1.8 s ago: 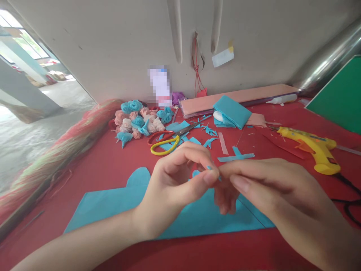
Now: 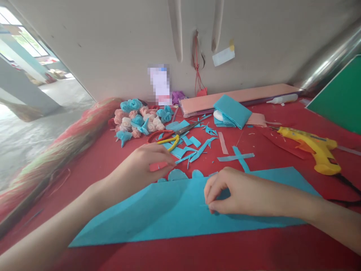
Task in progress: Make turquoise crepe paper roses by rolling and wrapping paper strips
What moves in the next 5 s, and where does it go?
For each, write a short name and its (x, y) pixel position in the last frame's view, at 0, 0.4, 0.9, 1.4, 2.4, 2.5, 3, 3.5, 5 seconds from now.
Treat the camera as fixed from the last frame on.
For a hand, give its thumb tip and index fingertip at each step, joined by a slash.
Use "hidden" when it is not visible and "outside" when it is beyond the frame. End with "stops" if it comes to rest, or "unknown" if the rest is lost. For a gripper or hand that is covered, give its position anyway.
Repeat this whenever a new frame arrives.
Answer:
thin wire stem with turquoise wrapped tip: (209, 206) (207, 205) (206, 204) (205, 202) (212, 187) (222, 174) (248, 161) (231, 168) (242, 187)
turquoise crepe paper petal: (162, 181) (162, 181) (162, 181) (164, 182) (211, 178) (220, 166) (244, 151) (233, 157) (231, 159)
left hand: (173, 165)/(178, 168) (160, 182)/(162, 178) (160, 183)/(163, 178) (158, 184)/(162, 185) (204, 172)/(207, 179) (213, 155)/(225, 162) unknown
right hand: (217, 204)/(218, 216) (217, 204)/(216, 220) (216, 204)/(217, 219) (217, 203)/(217, 219) (214, 193)/(209, 217) (220, 180)/(213, 200) unknown

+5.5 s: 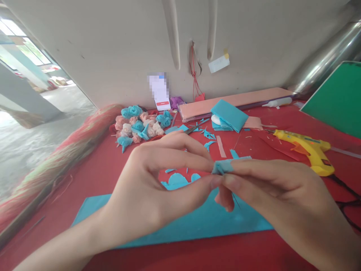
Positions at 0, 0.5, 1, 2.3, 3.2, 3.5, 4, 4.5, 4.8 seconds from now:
thin wire stem with turquoise wrapped tip: (231, 193) (231, 201) (232, 205) (232, 207) (240, 204) hidden hidden hidden hidden
turquoise crepe paper petal: (223, 167) (218, 169) (218, 169) (219, 171) (225, 172) (231, 178) (229, 176) (224, 175) (226, 174)
left hand: (219, 178)/(229, 190) (219, 172)/(223, 188) (221, 173)/(224, 186) (219, 174)/(221, 181) (217, 167)/(229, 176) (227, 183)/(239, 182) (232, 180)/(236, 183) (224, 175)/(223, 182) (226, 176)/(229, 178)
right hand: (217, 181)/(214, 197) (212, 187)/(205, 202) (214, 186)/(225, 222) (212, 187)/(218, 212) (223, 183)/(221, 209) (227, 186)/(225, 210) (224, 186)/(224, 211) (217, 183)/(237, 223) (218, 181)/(245, 229)

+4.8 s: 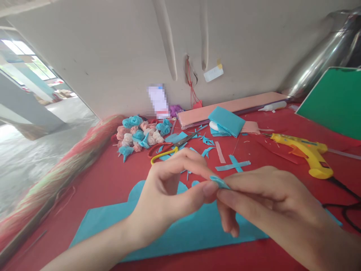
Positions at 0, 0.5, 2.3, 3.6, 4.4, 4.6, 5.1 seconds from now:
turquoise crepe paper petal: (220, 183) (219, 182) (217, 190) (215, 200) (212, 201) (212, 204) (217, 180)
left hand: (218, 186)/(221, 188) (211, 182)/(216, 177) (204, 177)/(211, 187) (218, 190)/(211, 204) (211, 193)/(204, 202) (212, 197)/(204, 205) (208, 175)/(213, 187)
right hand: (213, 190)/(239, 237) (217, 187)/(236, 229) (212, 196)/(211, 219) (216, 197)/(213, 224) (221, 198)/(224, 231) (220, 203)/(224, 235) (210, 183)/(218, 214)

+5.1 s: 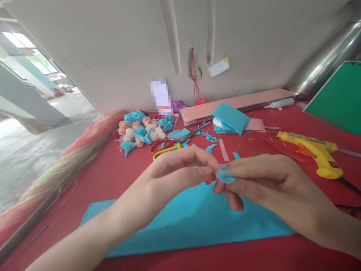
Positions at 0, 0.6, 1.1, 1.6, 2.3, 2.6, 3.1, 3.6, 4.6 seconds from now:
turquoise crepe paper petal: (226, 177) (227, 184) (230, 180) (224, 179) (224, 181) (225, 182) (226, 186) (226, 188) (221, 195)
left hand: (218, 172)/(224, 184) (232, 192)/(223, 188) (212, 186)/(231, 184) (216, 179)/(221, 189) (194, 175)/(215, 182) (190, 178)/(212, 182) (202, 176)/(211, 186) (226, 199)/(233, 186) (221, 196)/(234, 204)
right hand: (218, 180)/(226, 213) (220, 189)/(244, 229) (221, 190)/(238, 227) (221, 190)/(224, 227) (218, 191)/(246, 245) (218, 191)/(233, 234) (215, 196)/(248, 249) (222, 198)/(257, 249) (232, 199)/(241, 235)

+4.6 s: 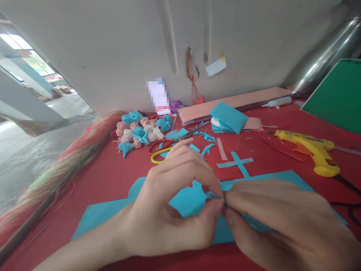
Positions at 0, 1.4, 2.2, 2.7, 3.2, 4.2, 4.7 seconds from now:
turquoise crepe paper petal: (217, 196) (218, 190) (222, 194) (215, 194) (218, 182) (219, 186) (221, 197)
left hand: (216, 198)/(228, 206) (217, 197)/(223, 195) (220, 192)/(227, 196) (210, 195)/(218, 199) (205, 174)/(213, 177) (210, 183)/(215, 192) (212, 190)/(215, 200)
right hand: (227, 200)/(236, 236) (237, 194)/(227, 220) (242, 199)/(243, 227) (234, 199)/(225, 209) (228, 184)/(228, 208) (225, 178)/(236, 214) (224, 184)/(243, 224)

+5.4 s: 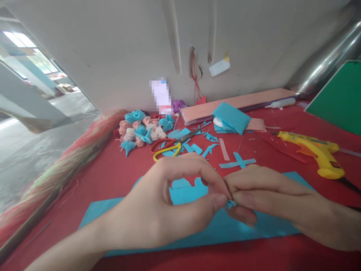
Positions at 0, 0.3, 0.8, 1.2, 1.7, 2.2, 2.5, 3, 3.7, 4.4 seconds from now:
thin wire stem with turquoise wrapped tip: (227, 189) (227, 194) (223, 202) (223, 202) (227, 192) (225, 194) (224, 196) (221, 195) (226, 192) (231, 188)
turquoise crepe paper petal: (231, 204) (231, 210) (226, 219) (223, 226) (230, 213) (231, 214) (231, 215) (224, 214) (230, 212) (240, 208)
left hand: (224, 196)/(228, 208) (222, 203)/(225, 216) (222, 217)/(219, 223) (228, 213)/(220, 219) (229, 198)/(224, 215) (227, 207)/(221, 215) (225, 215)/(221, 220) (220, 206)/(217, 214) (228, 204)/(221, 213) (232, 181)/(227, 208)
right hand: (227, 192)/(257, 224) (228, 201)/(260, 230) (222, 214)/(255, 234) (224, 213)/(254, 236) (228, 200)/(259, 231) (227, 202)/(258, 230) (227, 205)/(259, 230) (224, 205)/(250, 228) (222, 196)/(235, 227) (231, 197)/(244, 221)

